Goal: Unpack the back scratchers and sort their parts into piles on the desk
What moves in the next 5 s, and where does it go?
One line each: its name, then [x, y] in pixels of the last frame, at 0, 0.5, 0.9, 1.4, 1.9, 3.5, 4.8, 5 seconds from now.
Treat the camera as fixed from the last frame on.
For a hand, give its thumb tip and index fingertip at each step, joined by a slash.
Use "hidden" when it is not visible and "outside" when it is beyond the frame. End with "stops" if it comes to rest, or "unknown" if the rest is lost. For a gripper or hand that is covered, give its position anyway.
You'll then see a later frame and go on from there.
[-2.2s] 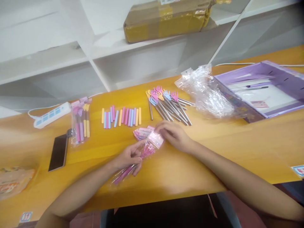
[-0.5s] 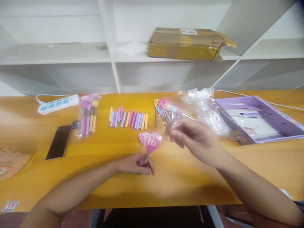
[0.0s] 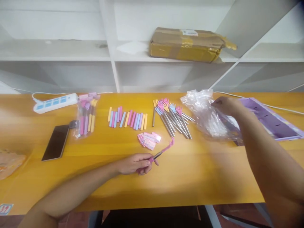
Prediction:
pink back scratcher: [160, 153] [173, 160] [169, 156] [179, 164] hidden [180, 117] hidden hidden
pink handle grip: [150, 161] [154, 159] [151, 156] [151, 164] [101, 116] [102, 114] stops
pink back scratcher: [82, 117] [82, 117] [82, 117] [82, 117] hidden [80, 118] [132, 160] [133, 162]
clear plastic sleeve: hidden hidden hidden hidden hidden [80, 118] [133, 162] [133, 163]
left hand: [152, 161]/[156, 166] [152, 161]/[151, 162] [152, 157]/[144, 159] [152, 166]/[142, 169] [102, 119]/[100, 121] [84, 109]/[77, 107] [151, 153]/[152, 140] [153, 155]/[155, 143]

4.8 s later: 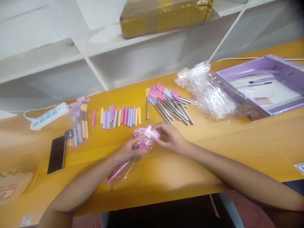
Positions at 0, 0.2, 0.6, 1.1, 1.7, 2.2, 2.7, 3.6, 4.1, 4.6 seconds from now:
pink back scratcher: [129, 161] [131, 160] [132, 159] [130, 160] [128, 164] [129, 164] [147, 150] [157, 130] [155, 130] [162, 146]
pink handle grip: [114, 175] [115, 175] [117, 175] [116, 175] [113, 176] [117, 177] [142, 156] [146, 145] stops
pink paper label: [152, 133] [152, 132] [153, 133] [152, 134] [162, 123] hidden hidden hidden hidden hidden
clear plastic sleeve: [129, 163] [130, 164] [132, 163] [131, 162] [131, 165] [135, 160] [158, 136] [252, 29] [217, 89] hidden
left hand: [146, 150]/[149, 135] [148, 153]/[152, 138] [149, 155]/[152, 137] [149, 154]/[153, 138] [148, 163]/[154, 152] [146, 155]/[142, 162] [143, 168]/[153, 165] [146, 150]/[144, 158] [144, 147]/[145, 154] [145, 148]/[139, 150]
right hand: [152, 138]/[152, 132] [154, 137]/[152, 132] [157, 135]/[153, 130] [157, 132]/[156, 131] [164, 119]/[165, 125] [154, 141]/[153, 139] [176, 118]/[177, 130] [235, 48]/[230, 60] [209, 74]/[218, 78] [141, 143]/[156, 150]

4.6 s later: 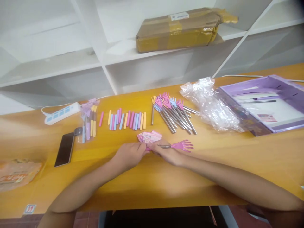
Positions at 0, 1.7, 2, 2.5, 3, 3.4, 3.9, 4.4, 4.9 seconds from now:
pink back scratcher: [167, 146] [225, 72] [178, 110] [184, 116] hidden hidden hidden hidden hidden
pink handle grip: [148, 148] [102, 113] [106, 117] [106, 120] stops
purple back scratcher: hidden hidden hidden hidden [93, 125] [138, 167] [141, 167] [142, 164] [138, 172]
purple handle grip: hidden hidden hidden hidden [96, 136] [124, 184] [131, 182] [132, 178] [126, 182]
pink paper label: hidden hidden hidden hidden [89, 105] [159, 140] [157, 139] [159, 137] [168, 129]
clear plastic sleeve: hidden hidden hidden hidden [93, 125] [137, 169] [140, 168] [141, 166] [136, 172]
left hand: [148, 151]/[143, 152] [104, 113]/[100, 117] [107, 115]/[104, 119] unknown
right hand: [146, 144]/[159, 154] [198, 88]/[209, 91] [179, 109]/[180, 109] [176, 111]/[181, 112] [170, 123]/[173, 125] [155, 140]/[156, 136] [161, 139]/[156, 133] [165, 133]/[164, 134] [168, 126]/[167, 132]

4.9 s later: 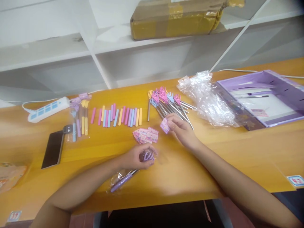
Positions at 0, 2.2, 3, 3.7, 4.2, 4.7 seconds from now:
purple back scratcher: [133, 172] [170, 166] [280, 136] [179, 110] [173, 116] [173, 116]
purple handle grip: [120, 183] [158, 159] [96, 128] hidden hidden [100, 117]
yellow back scratcher: [83, 118] [83, 118] [83, 118] [83, 118] [80, 124] [133, 132]
clear plastic sleeve: hidden hidden hidden hidden [83, 122] [137, 128]
left hand: [154, 164]/[156, 155] [160, 164]/[156, 166] [99, 129]/[98, 132] [85, 112]/[82, 109] [83, 114]/[79, 112] [128, 138]/[134, 130]
right hand: [165, 123]/[164, 129] [160, 164]/[173, 167] [241, 119]/[258, 136] [173, 107]/[178, 107] [180, 113]/[184, 117] [163, 132]/[160, 124]

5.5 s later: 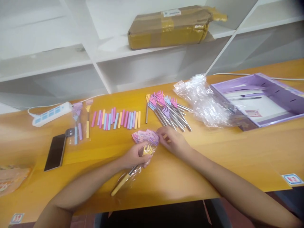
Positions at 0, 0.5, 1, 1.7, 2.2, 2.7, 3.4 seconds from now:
yellow back scratcher: [133, 170] [132, 169] [129, 174] [153, 156] [162, 152] [163, 151] [163, 150]
yellow handle grip: [120, 185] [121, 183] [112, 178] [142, 177] [147, 164] [147, 160] [149, 160]
pink paper label: [154, 139] [155, 139] [165, 127] hidden hidden hidden hidden
clear plastic sleeve: [135, 170] [135, 170] [132, 177] [160, 138] [194, 106] [213, 88] hidden
left hand: [154, 156]/[155, 148] [154, 157]/[157, 146] [152, 177]/[161, 167] [150, 172]/[159, 170] [153, 173]/[158, 176] [153, 159]/[156, 173] [154, 159]/[157, 170]
right hand: [160, 137]/[157, 136] [164, 134]/[157, 134] [164, 125]/[162, 130] [169, 122]/[175, 132] unknown

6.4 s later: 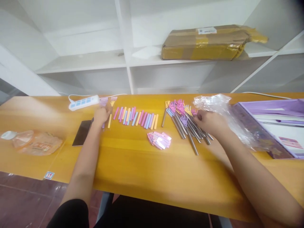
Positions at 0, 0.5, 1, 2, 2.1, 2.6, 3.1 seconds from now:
yellow back scratcher: [111, 113] [120, 116] [154, 154] [147, 164] [149, 158] [187, 146] [192, 157]
pink paper label: [114, 98] [132, 90] [179, 130] [166, 135] hidden hidden hidden
clear plastic sleeve: [111, 113] [120, 116] [155, 153] [158, 167] [155, 158] [205, 137] [263, 96]
left hand: [110, 110]/[107, 110] [123, 112]/[123, 113] [172, 146]/[170, 140] [163, 176]/[161, 182] [164, 163]/[164, 169] [163, 165]/[170, 171] [169, 160]/[165, 169]
right hand: [195, 117]/[198, 121] [187, 117]/[189, 118] [176, 133]/[176, 137] [176, 130]/[175, 131] [174, 138]/[171, 133] [227, 119]/[210, 130] [275, 70]/[274, 75]

